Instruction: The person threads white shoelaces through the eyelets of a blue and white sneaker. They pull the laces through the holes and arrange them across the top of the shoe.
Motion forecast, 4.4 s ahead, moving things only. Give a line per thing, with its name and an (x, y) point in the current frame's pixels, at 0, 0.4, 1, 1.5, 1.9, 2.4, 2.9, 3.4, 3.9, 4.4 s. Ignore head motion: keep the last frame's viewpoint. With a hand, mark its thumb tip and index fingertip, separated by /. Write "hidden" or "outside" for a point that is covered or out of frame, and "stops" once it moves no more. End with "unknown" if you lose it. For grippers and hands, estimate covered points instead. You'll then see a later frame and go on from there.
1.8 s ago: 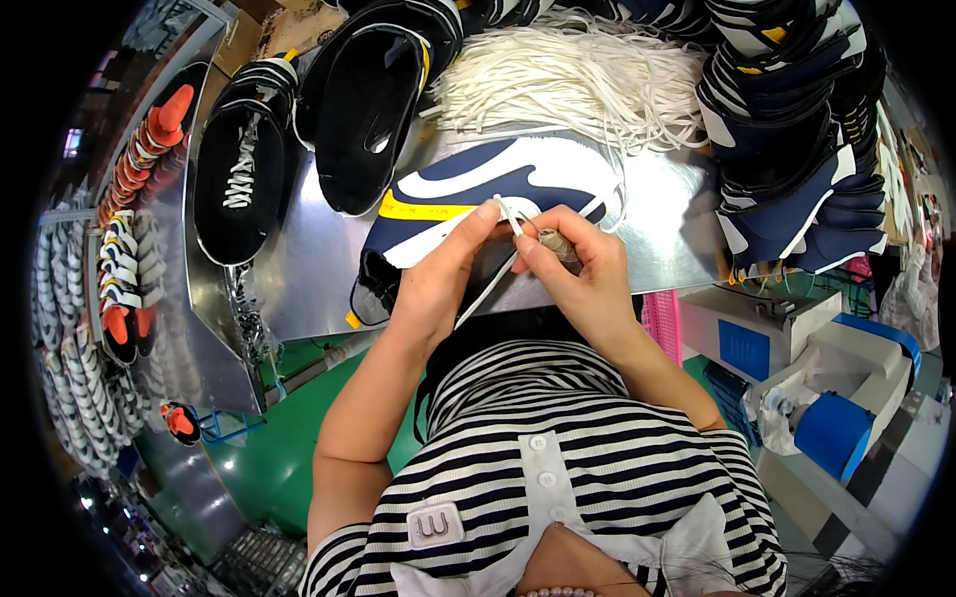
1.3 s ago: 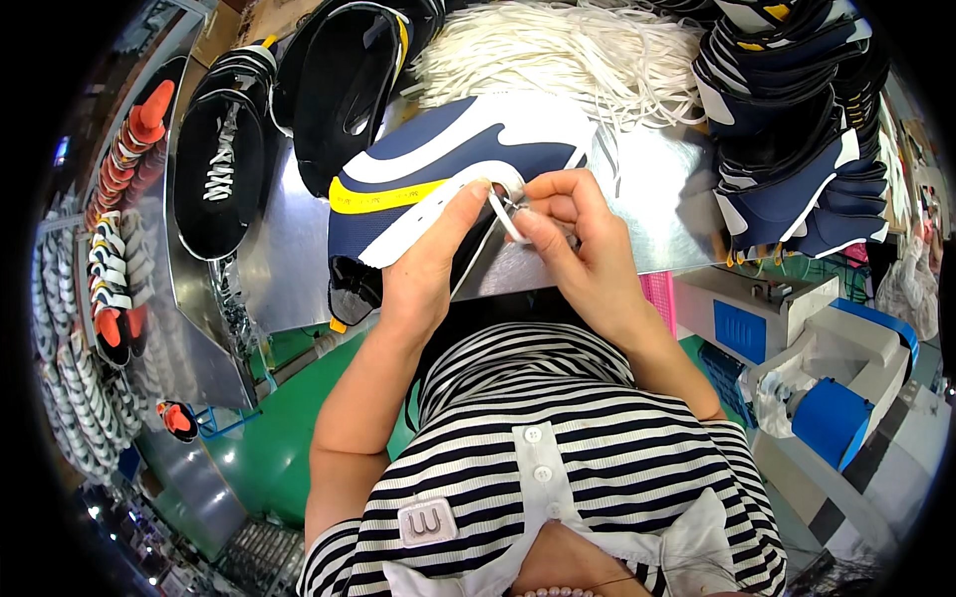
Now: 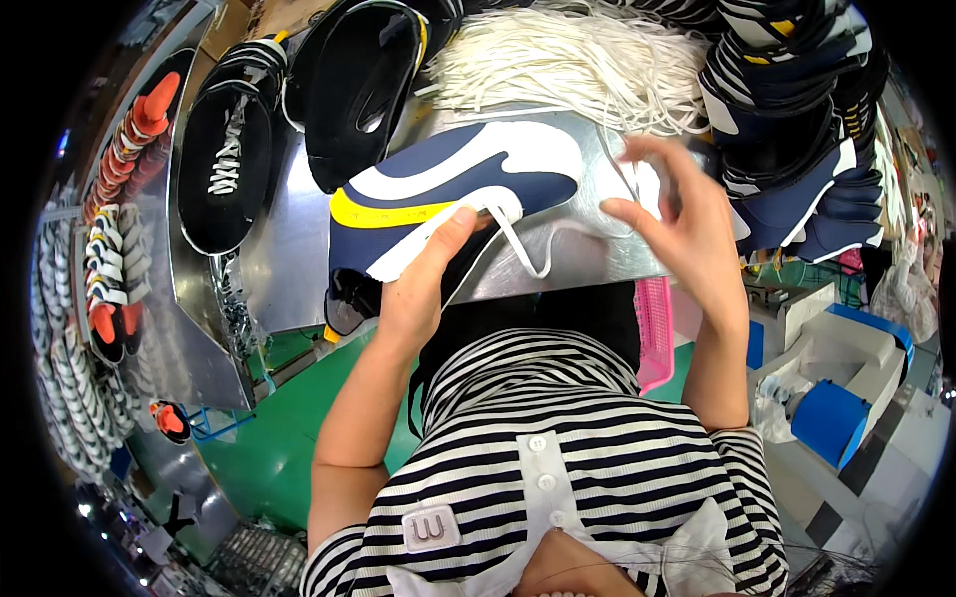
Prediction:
navy and white sneaker upper: (448, 194) (453, 183) (428, 99) (486, 202) (479, 201) (485, 209) (491, 205) (486, 193) (497, 214) (496, 209)
white shoelace: (526, 257) (528, 229) (500, 201) (553, 277) (565, 224) (525, 170) (540, 170) (567, 271) (542, 267) (466, 201)
lacing awl: (657, 179) (611, 138) (600, 305) (612, 241) (560, 141) (566, 235) (596, 207) (626, 181) (625, 192) (631, 198)
left hand: (479, 218)/(491, 196) (484, 256)/(472, 224) (405, 187)/(387, 161) (487, 237)/(479, 218) (528, 223)/(510, 217) (517, 212)/(496, 214) (515, 237)/(523, 216) (509, 247)/(507, 241) (521, 219)/(520, 221) (351, 215)/(352, 212)
right hand: (586, 216)/(597, 165) (565, 145)/(585, 119) (587, 311)/(587, 301) (580, 256)/(574, 244) (536, 146)/(536, 131) (556, 235)/(563, 232) (533, 236)/(541, 224) (585, 189)/(605, 160) (588, 190)/(605, 181) (593, 197)/(609, 186)

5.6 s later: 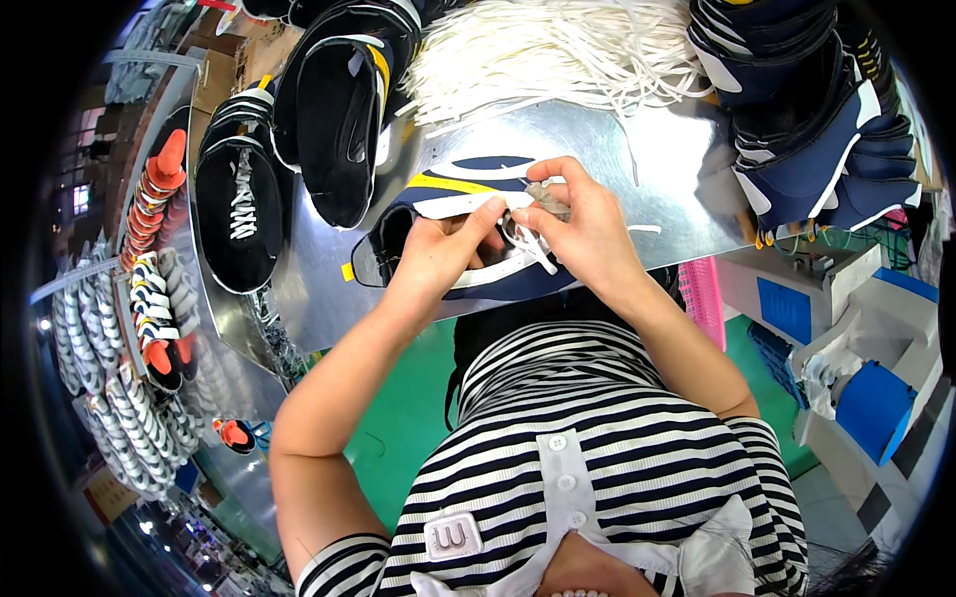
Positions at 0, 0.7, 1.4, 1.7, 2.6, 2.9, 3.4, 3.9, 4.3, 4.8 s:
navy and white sneaker upper: (471, 224) (481, 215) (475, 218) (481, 228) (490, 207) (492, 213) (475, 225) (473, 234) (472, 238) (459, 229)
white shoelace: (530, 246) (529, 248) (524, 226) (359, 259) (522, 227) (515, 232) (528, 264) (508, 244) (514, 244) (501, 237)
lacing awl: (547, 200) (537, 216) (523, 169) (520, 153) (550, 260) (537, 250) (527, 231) (516, 208) (537, 208) (508, 217)
left hand: (501, 206)/(500, 221) (497, 222)/(496, 219) (504, 211)/(494, 186) (191, 424)/(165, 378) (502, 254)/(480, 241) (508, 267)/(494, 251) (512, 283)/(505, 278) (501, 245)/(457, 209) (495, 236)/(469, 224) (488, 241)/(465, 219)
right hand: (517, 214)/(531, 183) (535, 219)/(542, 214) (521, 180)/(524, 161) (520, 165)/(528, 150) (537, 263)/(547, 244) (530, 257)/(544, 236) (520, 250)/(500, 230) (491, 224)/(483, 197) (516, 216)/(521, 187) (514, 233)/(522, 216)

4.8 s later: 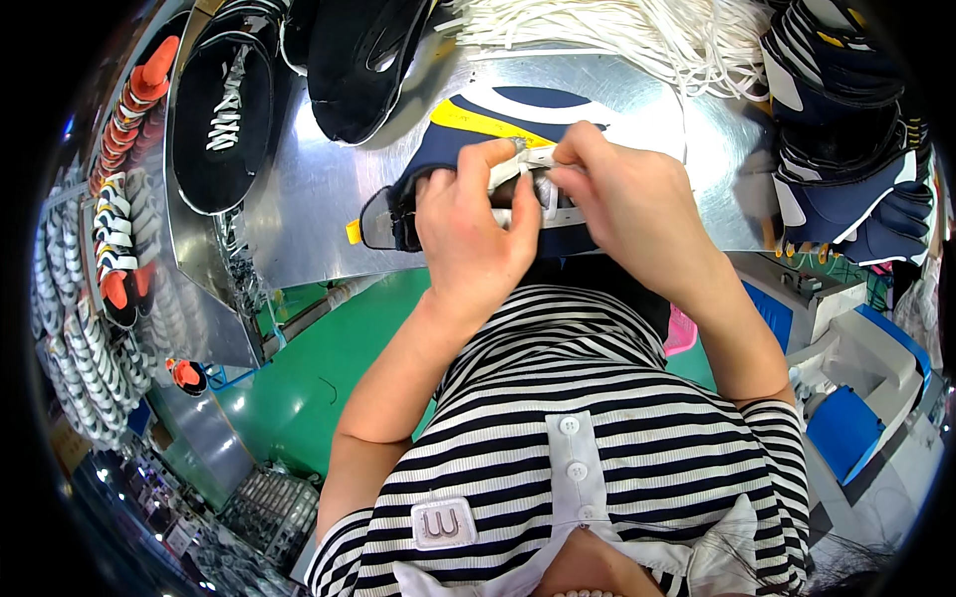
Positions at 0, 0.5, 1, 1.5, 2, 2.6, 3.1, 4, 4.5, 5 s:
navy and white sneaker upper: (493, 164) (536, 146) (536, 134) (535, 139) (547, 108) (530, 131) (535, 133) (523, 165) (539, 165) (517, 177)
white shoelace: (541, 182) (564, 166) (553, 132) (576, 170) (580, 146) (579, 132) (576, 131) (552, 214) (584, 190) (570, 191)
lacing awl: (556, 161) (635, 199) (604, 155) (614, 182) (623, 211) (629, 124) (627, 209) hidden hidden (594, 144)
left hand: (522, 184)/(504, 154) (513, 157)/(497, 124) (508, 128)/(475, 89) (552, 183)/(537, 153) (564, 178)/(555, 155) (563, 185)/(543, 155) (561, 177)/(538, 162) (533, 218)/(540, 211) (559, 229)/(554, 201) (552, 172)/(513, 132)
right hand: (558, 181)/(573, 164) (616, 210)/(632, 181) (599, 167)/(612, 150) (591, 286)/(587, 273) (582, 221)/(593, 226) (590, 118)/(589, 111) (610, 209)/(617, 201) (575, 204)/(565, 177) (736, 56)/(728, 44) (561, 150)/(564, 137)

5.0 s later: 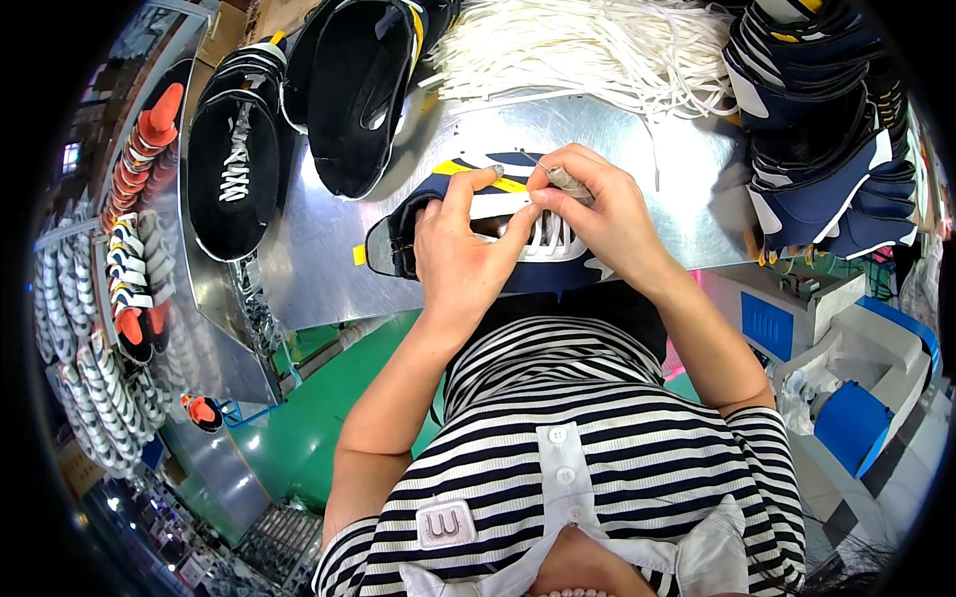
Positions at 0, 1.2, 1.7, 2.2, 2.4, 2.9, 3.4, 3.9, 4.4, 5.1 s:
navy and white sneaker upper: (500, 221) (496, 217) (510, 205) (515, 201) (515, 210) (513, 215) (516, 208) (515, 208) (515, 237) (411, 285)
white shoelace: (550, 228) (530, 222) (520, 216) (541, 216) (544, 212) (531, 205) (548, 211) (538, 211) (559, 241) (473, 251)
lacing awl: (566, 184) (604, 199) (593, 238) (581, 276) (616, 263) (567, 212) (583, 270) (547, 255) (591, 187) (522, 216)
left hand: (531, 213)/(494, 179) (503, 222)/(469, 185) (516, 215)/(490, 167) (501, 196)/(473, 161) (498, 276)/(472, 225) (531, 256)/(504, 239) (527, 257)/(514, 237) (524, 266)/(521, 246) (537, 290)/(528, 270) (360, 346)/(366, 273)
right hand: (537, 193)/(539, 180) (597, 209)/(596, 187) (551, 229)/(538, 208) (546, 286)/(538, 259) (582, 267)/(580, 255) (524, 218)/(526, 221) (561, 268)/(573, 261) (543, 257)/(559, 252) (577, 191)/(581, 176) (497, 233)/(491, 219)

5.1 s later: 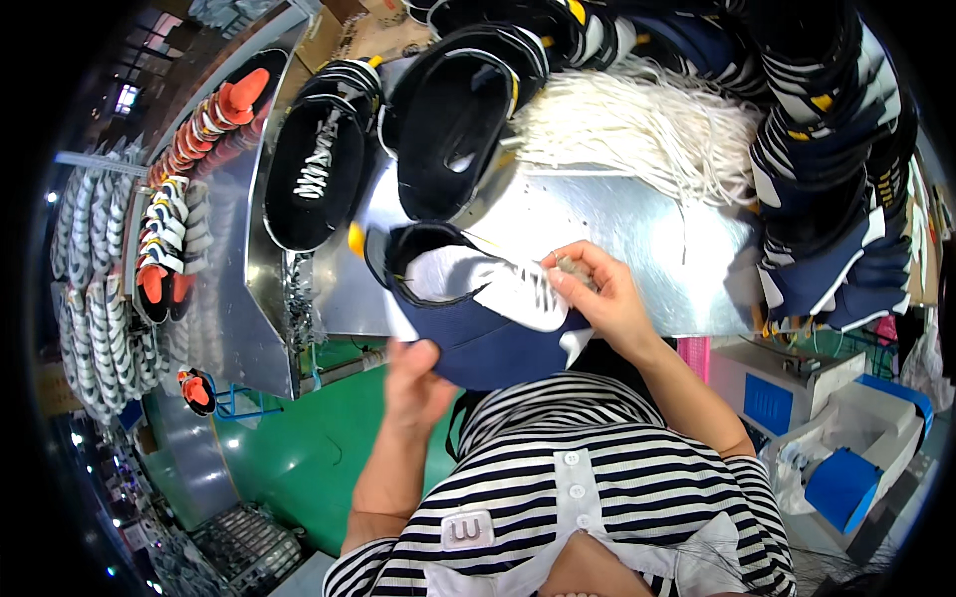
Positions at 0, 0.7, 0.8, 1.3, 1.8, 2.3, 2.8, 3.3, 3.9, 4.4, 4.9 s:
navy and white sneaker upper: (478, 306) (316, 146) stops
white shoelace: (535, 288) (313, 150) stops
lacing awl: (574, 270) (586, 215) (534, 277) (658, 312) (568, 255) (596, 257) (593, 279) (618, 244) (643, 207) (590, 335) (621, 263)
navy and white sneaker upper: (453, 131) (453, 131) (453, 131) (466, 222) (496, 241) (520, 236) (521, 245) (507, 295) (512, 239) (536, 193) (530, 230)
white shoelace: hidden hidden (595, 227) (635, 334) (549, 276) (574, 281) (573, 282) (581, 314) (566, 289) (558, 251) (588, 287)
left hand: (418, 349)/(432, 290) (384, 123)/(355, 100) (379, 147)/(362, 143) (535, 291)/(549, 268) (498, 227)/(460, 222) (532, 241)/(555, 244) (549, 257)/(555, 253) (564, 272)/(565, 250) (542, 279)/(532, 245) (521, 246)/(515, 226) (531, 267)/(526, 249)
right hand: (551, 280)/(547, 269) (583, 221)/(590, 212) (533, 293)/(531, 278) (637, 323)/(635, 313) (544, 256)/(545, 267) (571, 254)/(562, 258) (572, 279)/(571, 275) (576, 259)/(583, 250) (610, 207)/(617, 196) (570, 345)/(579, 342) (585, 265)/(586, 249)

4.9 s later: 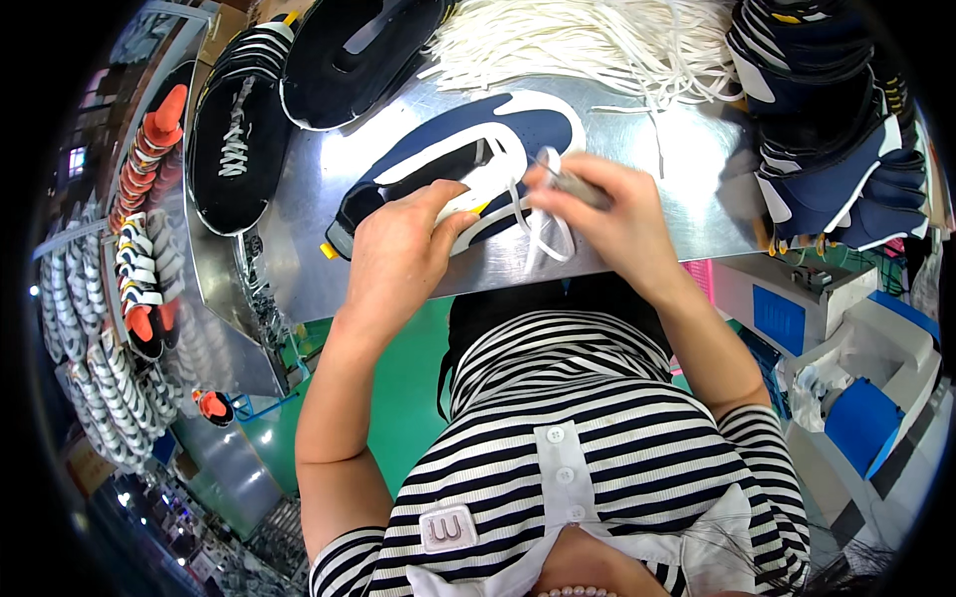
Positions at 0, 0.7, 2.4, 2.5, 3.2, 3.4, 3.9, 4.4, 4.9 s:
lacing awl: (577, 188) (572, 190) (621, 172) (618, 173) (628, 178) (633, 205) (565, 176) (569, 214) hidden
navy and white sneaker upper: (456, 172) (474, 168) (469, 210) (470, 211) (494, 187) (482, 184) (474, 213) (479, 212) (480, 206)
white shoelace: (541, 224) (529, 142) (547, 261) (545, 263) (519, 228) (527, 224) (517, 226) (523, 247) (533, 252)
left hand: (470, 213)/(462, 193) (508, 161)/(489, 174) (490, 223)/(493, 215) (489, 221)/(493, 213) (458, 240)/(445, 229) (510, 186)/(501, 174) (487, 170)/(498, 214) (508, 210)/(498, 198) (508, 217)/(507, 224)
right hand: (531, 199)/(530, 178) (551, 188)/(560, 183) (577, 186)/(593, 155) (575, 186)/(589, 153) (602, 176)/(627, 158) (568, 200)/(572, 179) (526, 187)/(529, 155) (547, 212)/(557, 202) (537, 200)/(546, 195)

